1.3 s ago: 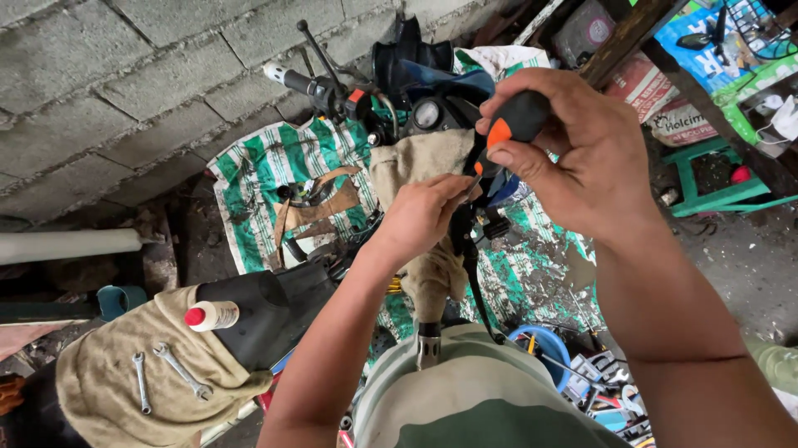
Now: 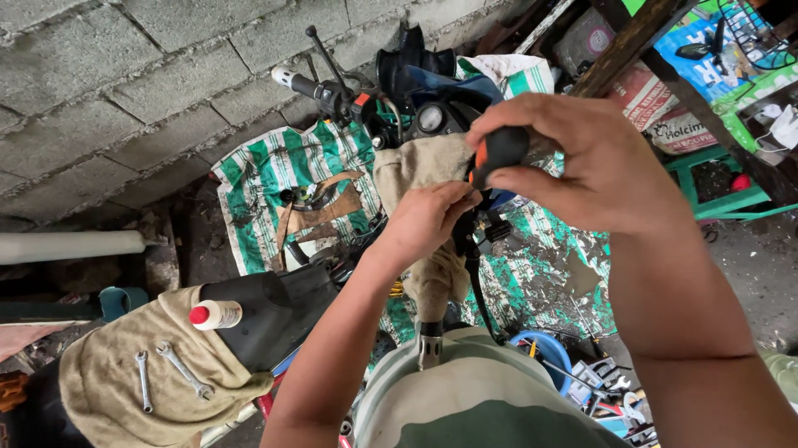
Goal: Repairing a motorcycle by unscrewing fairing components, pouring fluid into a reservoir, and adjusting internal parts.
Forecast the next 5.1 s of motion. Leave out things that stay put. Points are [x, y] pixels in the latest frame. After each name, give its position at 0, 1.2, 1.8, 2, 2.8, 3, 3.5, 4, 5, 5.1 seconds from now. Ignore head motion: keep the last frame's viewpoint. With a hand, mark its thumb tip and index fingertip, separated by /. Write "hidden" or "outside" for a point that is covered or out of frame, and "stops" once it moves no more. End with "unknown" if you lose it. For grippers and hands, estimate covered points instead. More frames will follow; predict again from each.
black and orange screwdriver: [495, 156] [491, 149] [491, 147] [494, 145] [479, 152] [474, 156] [475, 156] [471, 169] [475, 153] [478, 151]
right hand: [487, 173]/[477, 137] [498, 172]/[464, 119] [475, 175]/[466, 131] [457, 166]/[481, 129] [472, 174]/[453, 139] [449, 189]/[470, 134] [453, 181]/[470, 127] [461, 188]/[449, 150] [445, 169]/[455, 139] [447, 168]/[460, 127]

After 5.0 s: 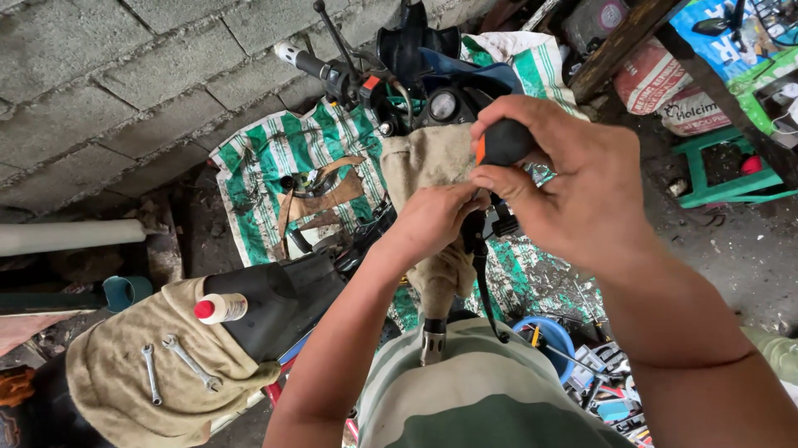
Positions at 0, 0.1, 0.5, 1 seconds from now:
right hand: [466, 166]/[477, 132] [469, 165]/[484, 119] [487, 179]/[471, 149] [484, 175]/[489, 117]

